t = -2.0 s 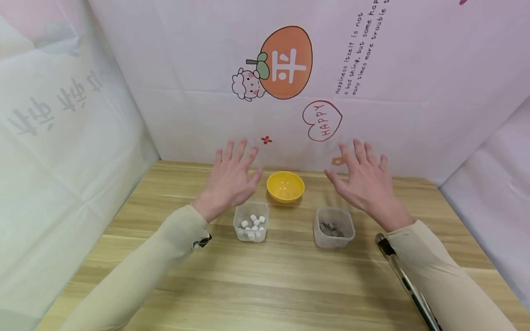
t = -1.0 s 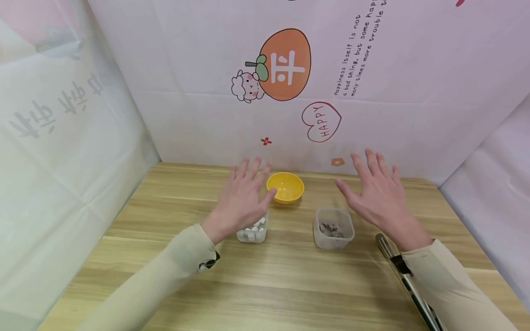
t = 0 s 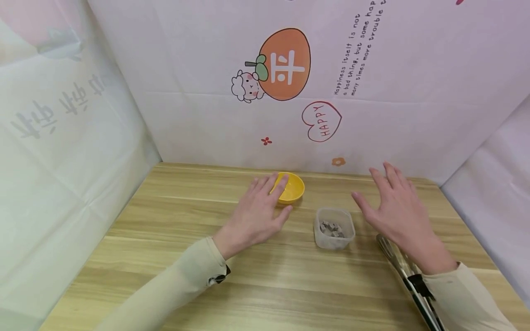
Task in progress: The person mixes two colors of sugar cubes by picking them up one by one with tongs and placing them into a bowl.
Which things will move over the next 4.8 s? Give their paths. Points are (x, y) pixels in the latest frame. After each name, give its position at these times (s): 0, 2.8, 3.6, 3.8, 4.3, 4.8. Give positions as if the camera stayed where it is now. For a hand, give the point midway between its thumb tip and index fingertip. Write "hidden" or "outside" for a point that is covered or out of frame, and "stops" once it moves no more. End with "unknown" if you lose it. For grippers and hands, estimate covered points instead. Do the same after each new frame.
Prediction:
metal tongs with dark grips: (412, 284) hidden (410, 276) (411, 267) (417, 248) (427, 229)
left hand: (295, 192) (332, 227) (333, 226) (333, 226) (330, 227) (327, 228)

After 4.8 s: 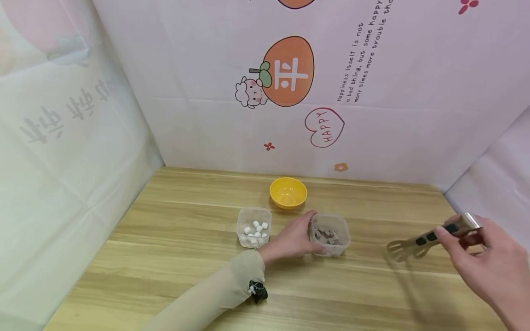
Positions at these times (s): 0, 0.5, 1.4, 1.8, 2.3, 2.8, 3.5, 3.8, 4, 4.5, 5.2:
metal tongs with dark grips: (431, 237) (436, 229) (423, 228) (418, 228) (414, 227) (413, 220) (387, 213) (377, 214) (370, 216) (361, 219) (354, 224)
clear tub of brown sugar cubes: (330, 235) (328, 235) (326, 236) (326, 235) (326, 236) (325, 236) (322, 237) stops
left hand: (329, 234) (328, 234) (326, 233) (326, 234) (327, 235) (324, 234) (320, 234) stops
right hand: (449, 230) (450, 214) (425, 220) (415, 227) (412, 225) (415, 216) (388, 209) (374, 211) (369, 213) (360, 216) (355, 220)

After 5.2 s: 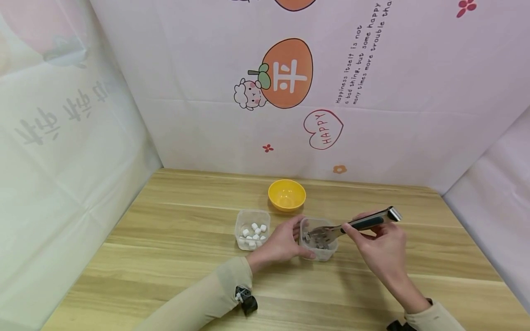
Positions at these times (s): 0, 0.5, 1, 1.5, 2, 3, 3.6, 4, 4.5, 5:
metal tongs with dark grips: (353, 226) (350, 228) (348, 228) (353, 226) (367, 213) (343, 180) (330, 179) (328, 179) (327, 179) (345, 178)
brown sugar cube: hidden hidden hidden hidden (317, 227) hidden hidden hidden (283, 203) (283, 203)
right hand: (354, 223) (351, 224) (349, 226) (353, 223) (367, 208) (345, 176) (333, 174) (331, 174) (330, 175) (348, 173)

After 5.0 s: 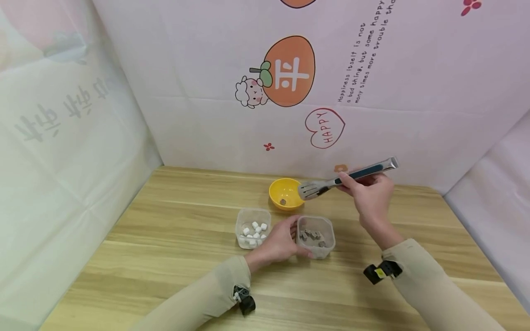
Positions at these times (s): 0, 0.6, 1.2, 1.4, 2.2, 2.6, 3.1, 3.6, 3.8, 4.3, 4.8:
metal tongs with dark grips: (347, 177) (354, 206) (344, 218) (342, 218) (341, 216) (339, 216) (340, 216) (348, 212) (353, 208) (360, 192) (347, 181)
brown sugar cube: hidden hidden hidden hidden hidden hidden hidden hidden (314, 228) (310, 211) hidden
right hand: (350, 172) (355, 202) (346, 217) (344, 217) (342, 215) (340, 214) (341, 215) (350, 208) (354, 204) (364, 187) (351, 176)

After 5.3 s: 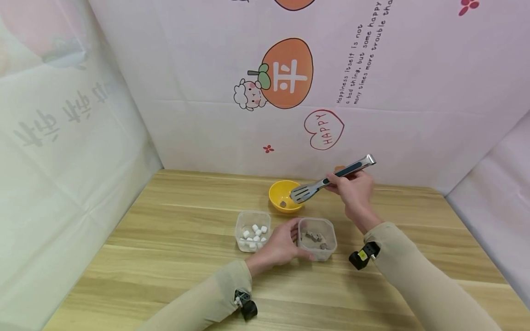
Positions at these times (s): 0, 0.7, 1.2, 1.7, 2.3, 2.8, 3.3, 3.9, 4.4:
metal tongs with dark grips: (333, 178) (325, 179) (331, 179) (354, 189) (346, 215) (343, 221) stops
right hand: (337, 174) (327, 175) (334, 172) (355, 184) (347, 212) (344, 218) stops

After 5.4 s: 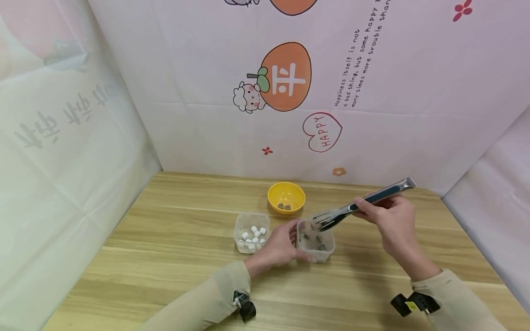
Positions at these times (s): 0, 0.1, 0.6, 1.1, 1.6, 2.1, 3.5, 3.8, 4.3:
metal tongs with dark grips: (361, 204) (362, 202) (349, 187) (336, 180) (329, 177) (323, 178) (343, 212) (336, 215) (334, 216)
brown sugar cube: (315, 226) (315, 223) (303, 210) hidden hidden hidden (290, 204) stops
right hand: (362, 198) (364, 195) (352, 183) (340, 176) (331, 173) (326, 175) (341, 211) (336, 215) (334, 215)

